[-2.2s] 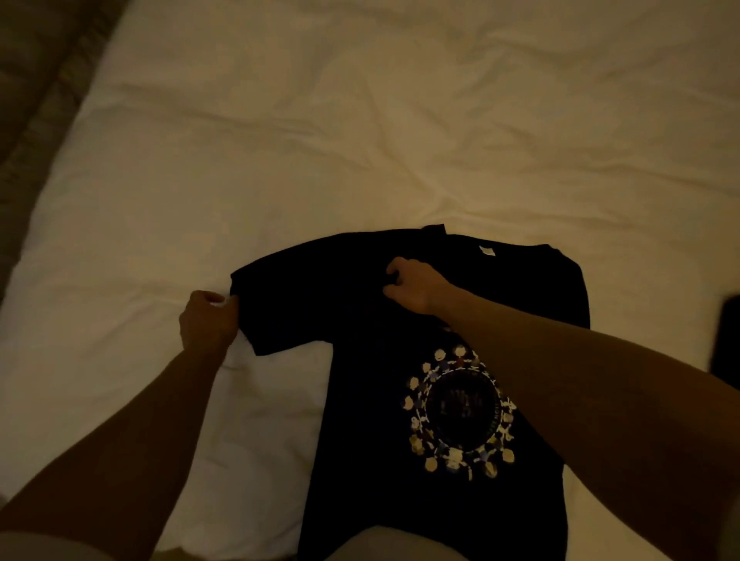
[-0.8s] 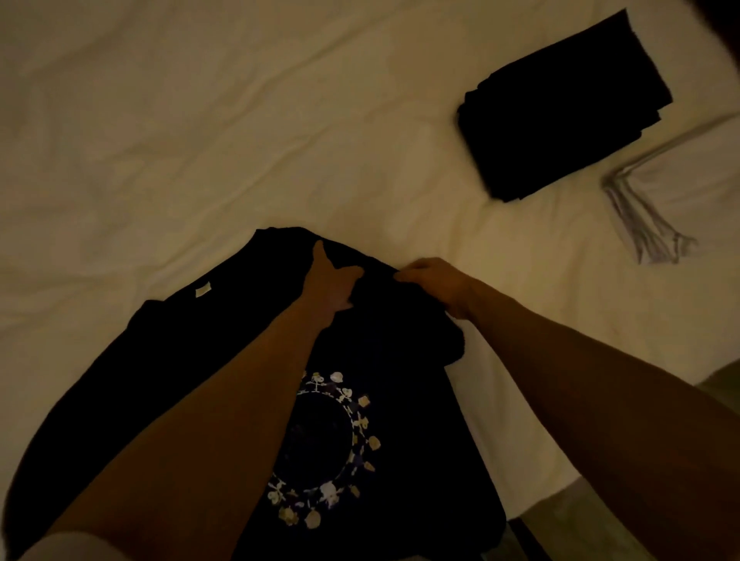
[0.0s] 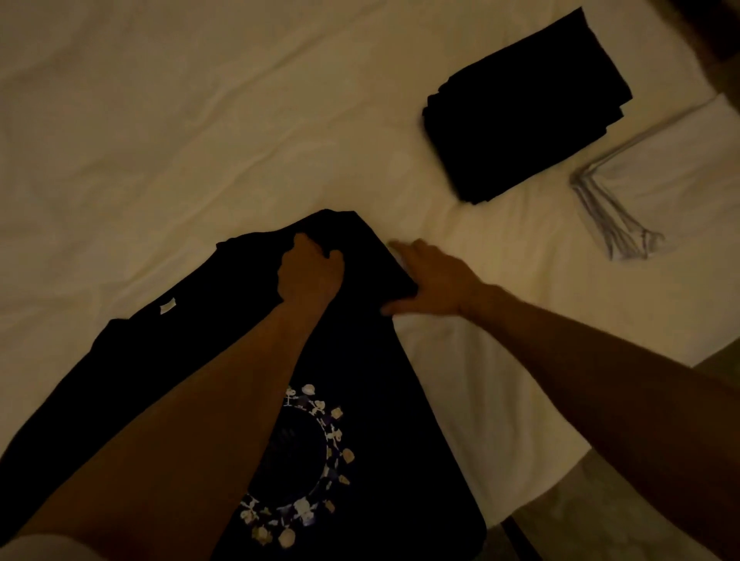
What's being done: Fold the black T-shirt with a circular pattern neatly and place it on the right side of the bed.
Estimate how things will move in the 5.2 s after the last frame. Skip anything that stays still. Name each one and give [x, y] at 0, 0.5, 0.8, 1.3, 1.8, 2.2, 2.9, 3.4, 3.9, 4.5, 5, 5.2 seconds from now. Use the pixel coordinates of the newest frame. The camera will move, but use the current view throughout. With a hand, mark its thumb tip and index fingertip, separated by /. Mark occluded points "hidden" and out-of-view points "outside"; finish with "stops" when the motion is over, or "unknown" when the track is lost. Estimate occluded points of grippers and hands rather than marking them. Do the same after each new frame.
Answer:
black T-shirt with circular pattern: [289, 457] [326, 444] [311, 434] [296, 423] [291, 422] [291, 426] [304, 476] [303, 469] [308, 477] [308, 474] [306, 481] [309, 472]
left hand: [337, 251]/[322, 258] [381, 196]/[393, 203] [349, 302]/[357, 298] [330, 490]/[341, 497] outside outside outside outside outside outside outside outside
right hand: [386, 300]/[395, 240] [449, 228]/[449, 237] [442, 277]/[460, 270] [412, 439]/[430, 412] [443, 524]/[449, 496] [447, 519]/[451, 497] outside outside/[495, 550] [528, 559]/outside [541, 551]/[536, 556] [566, 545]/outside [549, 543]/[540, 545]

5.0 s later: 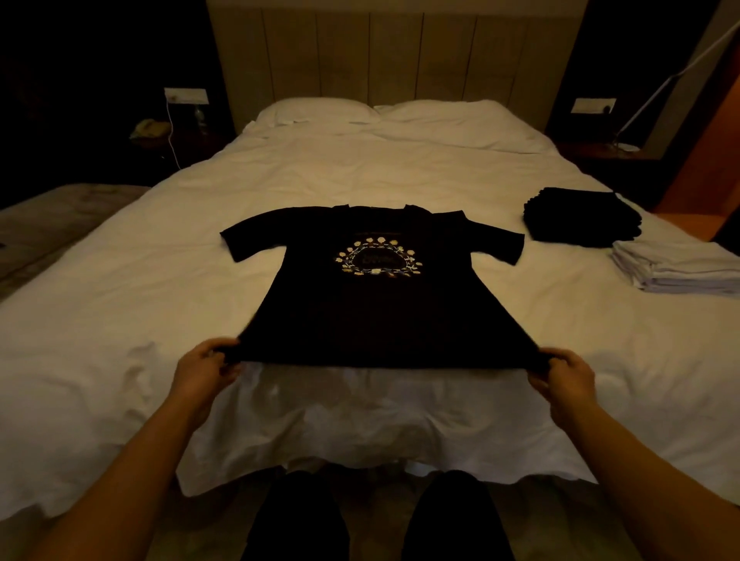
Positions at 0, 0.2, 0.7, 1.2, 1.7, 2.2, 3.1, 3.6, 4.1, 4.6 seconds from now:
black T-shirt with circular pattern: [378, 283] [377, 292] [378, 293] [378, 296] [382, 302] [382, 302] [391, 284] [387, 292] [390, 321] [388, 312]
left hand: [221, 357]/[237, 346] [217, 378]/[234, 370] [221, 382]/[236, 378] [238, 376]/[247, 384] [268, 299]/[277, 308] [226, 246]/[224, 251] [232, 213]/[229, 217] [321, 176]/[316, 183] [367, 223]/[364, 223] [379, 218]/[378, 220]
right hand: [547, 364]/[539, 353] [534, 380]/[524, 376] [541, 372]/[532, 375] [518, 374]/[520, 386] [426, 299]/[428, 307] [283, 243]/[284, 253] [251, 252]/[252, 255] [320, 227]/[316, 223] [354, 257]/[354, 263] [363, 251]/[363, 256]

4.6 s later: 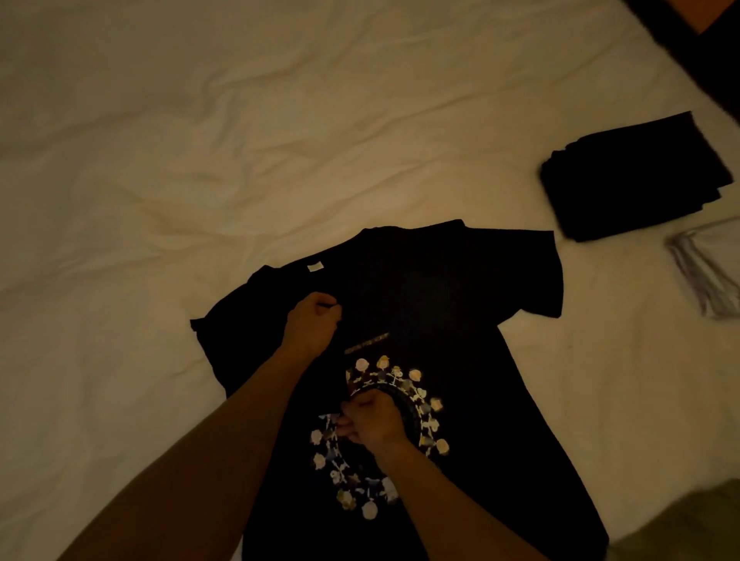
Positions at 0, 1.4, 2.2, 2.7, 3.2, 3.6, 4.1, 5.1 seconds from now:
black T-shirt with circular pattern: [387, 399] [373, 401] [367, 417] [375, 415] [378, 409] [378, 407] [376, 402] [373, 388]
left hand: [337, 305]/[336, 301] [541, 225]/[544, 222] [405, 277]/[397, 267] [372, 311]/[361, 298] [341, 332]/[315, 309] [343, 342]/[322, 311] [347, 333]/[333, 307] [256, 234]/[256, 247]
right hand: [344, 405]/[347, 408] [563, 286]/[566, 294] [440, 339]/[442, 328] [420, 335]/[426, 320] [391, 309]/[394, 302] [373, 310]/[378, 309] [357, 307]/[366, 307] [380, 216]/[387, 213]

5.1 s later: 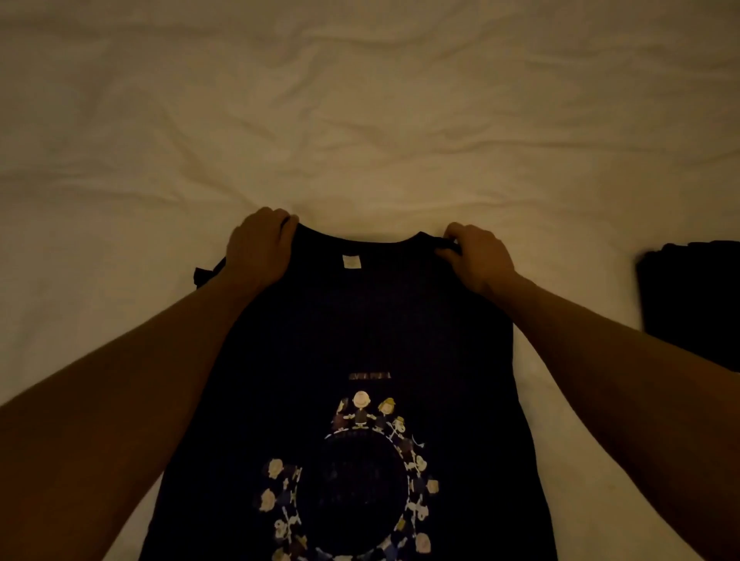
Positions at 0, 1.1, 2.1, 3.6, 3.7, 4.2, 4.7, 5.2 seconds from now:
black T-shirt with circular pattern: [355, 428] [353, 445] [355, 453] [354, 514] [354, 520] [355, 529] [356, 454] [355, 443]
left hand: [290, 214]/[284, 228] [352, 372]/[332, 330] [341, 369]/[339, 321] outside outside [179, 505]/[162, 492] [268, 271]/[227, 235] [280, 255]/[269, 253]
right hand: [439, 245]/[448, 244] [388, 363]/[399, 358] [393, 374]/[401, 331] outside/[530, 558] outside [518, 470]/[541, 467] [447, 268]/[472, 241] [448, 264]/[457, 265]

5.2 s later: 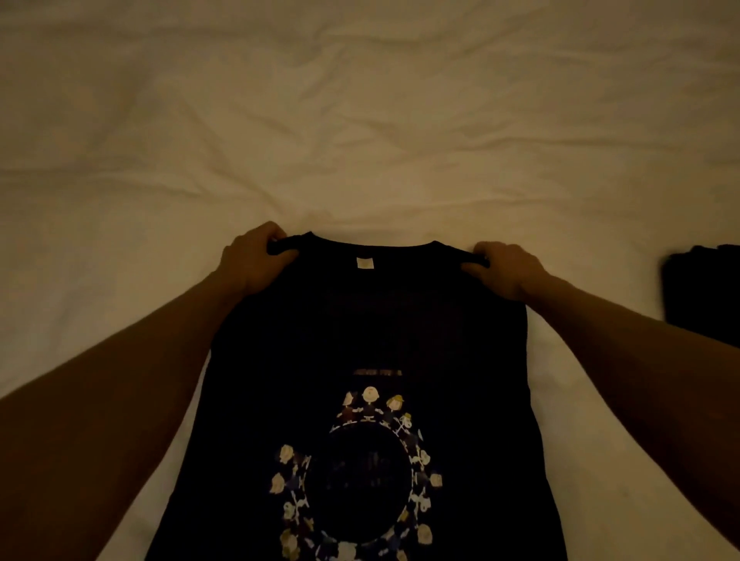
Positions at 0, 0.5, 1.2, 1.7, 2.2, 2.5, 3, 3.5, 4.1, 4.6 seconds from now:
black T-shirt with circular pattern: [363, 434] [361, 482] outside outside outside [359, 556] [358, 550] [360, 521] [363, 507] [357, 508]
left hand: [296, 249]/[286, 246] [275, 265]/[270, 250] [254, 532]/[260, 502] [208, 419]/[181, 417] [228, 363]/[229, 365] [219, 353]/[220, 353] [228, 353]/[221, 371] [212, 319]/[203, 326] [348, 364]/[334, 323] [228, 340]/[212, 332]
right hand: [462, 262]/[472, 263] [495, 278]/[502, 281] [494, 522]/[488, 505] [522, 439]/[545, 434] [517, 387]/[509, 395] [518, 364]/[533, 401] [515, 377]/[535, 386] [518, 338]/[530, 340] [392, 365]/[418, 332] [504, 359]/[521, 349]

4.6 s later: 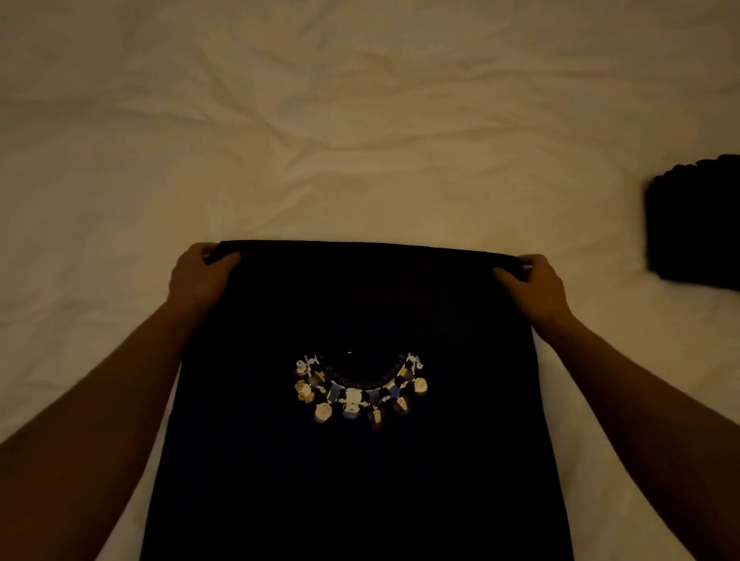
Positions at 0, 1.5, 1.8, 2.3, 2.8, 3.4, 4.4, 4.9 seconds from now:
black T-shirt with circular pattern: [361, 403] [360, 477] [362, 472] [364, 475] [365, 452] [363, 456] [364, 419] [363, 420]
left hand: [237, 254]/[221, 251] [183, 370]/[185, 365] [197, 447]/[206, 439] [215, 408]/[195, 383] [340, 357]/[325, 326] [214, 341]/[209, 348] [191, 297]/[176, 300] [351, 343]/[341, 306]
right hand: [495, 270]/[511, 265] [557, 352]/[561, 352] [539, 432]/[531, 415] [516, 383]/[524, 369] [414, 348]/[437, 324] [511, 341]/[518, 345] [532, 295]/[536, 298] [367, 342]/[384, 304]

